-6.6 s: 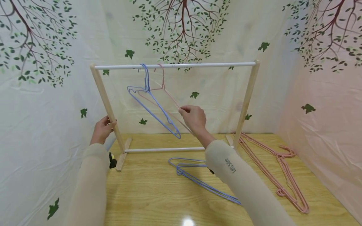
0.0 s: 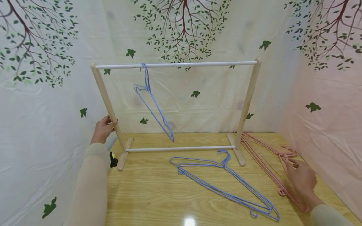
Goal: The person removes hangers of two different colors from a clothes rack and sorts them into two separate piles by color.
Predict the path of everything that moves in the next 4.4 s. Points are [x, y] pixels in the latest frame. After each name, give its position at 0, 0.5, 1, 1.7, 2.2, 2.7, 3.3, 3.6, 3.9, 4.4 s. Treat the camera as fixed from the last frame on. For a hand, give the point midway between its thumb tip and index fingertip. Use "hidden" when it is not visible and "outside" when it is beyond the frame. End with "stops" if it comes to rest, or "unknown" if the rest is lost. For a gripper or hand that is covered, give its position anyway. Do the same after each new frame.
blue notched hanger: [152, 104] [152, 104] [152, 104] [152, 104] [152, 104] [152, 104] [153, 104] [155, 104] [160, 101] [172, 96]
right hand: [289, 160] [278, 153] [258, 140] [216, 120] [188, 112] [166, 107] [158, 108] [163, 108] [169, 106] [181, 104]

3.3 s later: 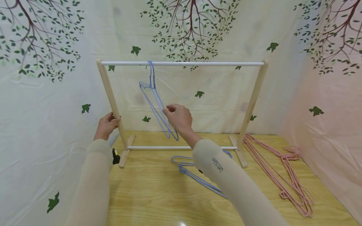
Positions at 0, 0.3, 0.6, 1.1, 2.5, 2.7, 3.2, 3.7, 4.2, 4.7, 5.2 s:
blue notched hanger: [158, 104] [160, 103] [165, 101] [179, 96] [230, 122] [234, 129] [235, 151] [231, 171] [224, 173] [230, 182] [230, 182]
right hand: [165, 108] [170, 108] [176, 107] [189, 105] [244, 134] [247, 140] [247, 159] [239, 174] [237, 175] [240, 171] [233, 159]

